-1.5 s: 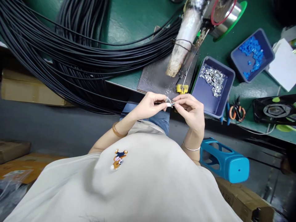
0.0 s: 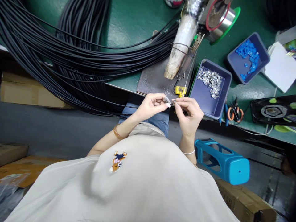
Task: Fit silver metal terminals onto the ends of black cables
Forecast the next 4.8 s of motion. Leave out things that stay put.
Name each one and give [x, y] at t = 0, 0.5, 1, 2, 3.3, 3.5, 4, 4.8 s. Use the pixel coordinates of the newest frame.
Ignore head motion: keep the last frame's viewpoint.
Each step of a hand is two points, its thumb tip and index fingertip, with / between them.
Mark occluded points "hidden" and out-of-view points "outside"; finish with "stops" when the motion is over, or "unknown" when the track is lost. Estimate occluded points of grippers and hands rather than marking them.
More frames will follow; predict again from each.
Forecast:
silver metal terminal: [173, 102] [204, 97] stops
small black snips: [235, 109] hidden hidden [177, 107] [173, 109] [174, 108] [240, 103] [241, 94]
left hand: [172, 108]/[168, 108] [173, 108]/[171, 109] [175, 104]/[170, 106] [178, 109]/[169, 108] [174, 107]/[169, 109] stops
right hand: [179, 105]/[176, 105] [231, 103]/[232, 100] unknown

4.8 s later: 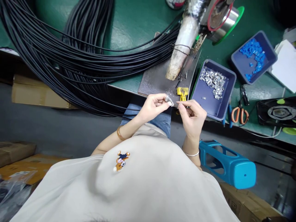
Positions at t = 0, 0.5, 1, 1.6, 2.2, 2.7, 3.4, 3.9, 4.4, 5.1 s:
black cable: [161, 102] [161, 102] [164, 106] [160, 99] [162, 97] [163, 94] [163, 94] [164, 92] [164, 95] [163, 99]
silver metal terminal: [204, 98] [204, 98] [204, 98] [203, 98] [179, 96] [176, 94] [176, 94] [176, 92] [183, 94] [176, 100]
left hand: [174, 106]/[170, 107] [174, 105]/[166, 107] [174, 109]/[173, 109] [172, 102]/[166, 104] [175, 99]/[168, 102] [173, 97]/[168, 100] [174, 97]/[168, 101] [174, 95]/[168, 98] [174, 99]/[168, 100] [172, 103]/[168, 104]
right hand: [180, 104]/[176, 104] [173, 109]/[169, 104] [210, 102]/[212, 104] [204, 100]/[205, 102] [181, 103]/[181, 102] [178, 101]/[178, 102] [177, 102]/[176, 103] [177, 100]/[176, 101] [186, 98]/[187, 101] [182, 101]/[184, 103]

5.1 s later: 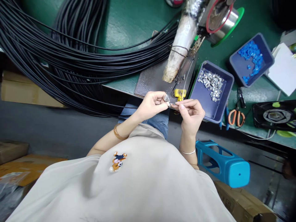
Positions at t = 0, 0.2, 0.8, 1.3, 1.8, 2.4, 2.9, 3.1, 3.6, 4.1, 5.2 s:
black cable: [160, 102] [159, 101] [159, 97] [161, 95] [161, 93] stops
silver metal terminal: [172, 105] [179, 100] [171, 100] [172, 97] [172, 95] stops
left hand: [169, 106]/[165, 107] [170, 105]/[165, 106] [169, 101]/[164, 103] [171, 99]/[165, 103] [172, 96]/[167, 100] stops
right hand: [179, 104]/[181, 107] [183, 104]/[184, 105] [174, 105]/[174, 107] [174, 104]/[174, 105] [175, 101]/[174, 102] [174, 100]/[173, 102] [175, 100]/[173, 103] [174, 101]/[173, 104] [175, 99]/[175, 101] stops

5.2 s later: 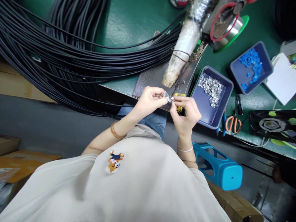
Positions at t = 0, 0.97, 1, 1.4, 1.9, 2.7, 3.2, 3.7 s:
black cable: [159, 96] [159, 96] [159, 96] [158, 99] [157, 107] [157, 101] [159, 96] [159, 97]
silver metal terminal: [171, 99] [171, 99] [171, 99] [170, 100] [173, 108] [169, 103] [171, 99] [171, 99]
left hand: [169, 101]/[164, 104] [169, 101]/[165, 104] [169, 101]/[165, 104] [167, 103]/[164, 106] [167, 110]/[163, 113] [167, 105]/[162, 109] [168, 101]/[164, 105] [169, 101]/[163, 105]
right hand: [173, 103]/[173, 106] [174, 103]/[173, 106] [174, 103]/[173, 106] [173, 105]/[173, 108] [179, 111]/[181, 112] [172, 108]/[171, 108] [173, 104]/[172, 104] [174, 104]/[172, 105]

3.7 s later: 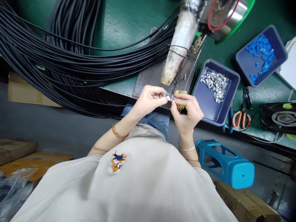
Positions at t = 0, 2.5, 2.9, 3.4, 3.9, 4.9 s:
black cable: [158, 96] hidden hidden [147, 124] [147, 121] [148, 120]

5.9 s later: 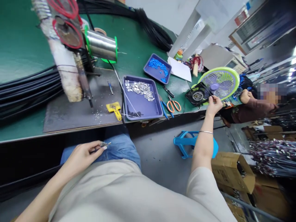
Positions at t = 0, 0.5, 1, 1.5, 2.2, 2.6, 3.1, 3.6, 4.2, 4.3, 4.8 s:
black cable: [95, 149] [67, 146] [74, 145] [79, 140] [80, 141] [86, 139] [84, 137] [85, 134] [76, 125] [75, 124] [76, 118]
silver metal terminal: hidden hidden hidden [100, 130] hidden hidden [104, 130] [102, 128] [96, 120] [95, 119] [92, 115]
left hand: [108, 148]/[105, 147] [91, 139]/[89, 147] [88, 141]/[89, 143] [91, 136]/[94, 139] [93, 139]/[92, 149] [97, 136]/[99, 138] [96, 135]/[95, 139] [96, 132]/[92, 137] [91, 122]/[88, 130] [90, 121]/[87, 130] [90, 117]/[86, 125]
right hand: [210, 94]/[209, 96] [167, 111]/[167, 104] [122, 123]/[117, 121] [104, 129]/[102, 125] [103, 134]/[95, 134] [112, 123]/[114, 126] [104, 127]/[108, 132] [103, 124]/[109, 129] [112, 120]/[111, 116] [104, 123]/[102, 122] [98, 118]/[96, 119]

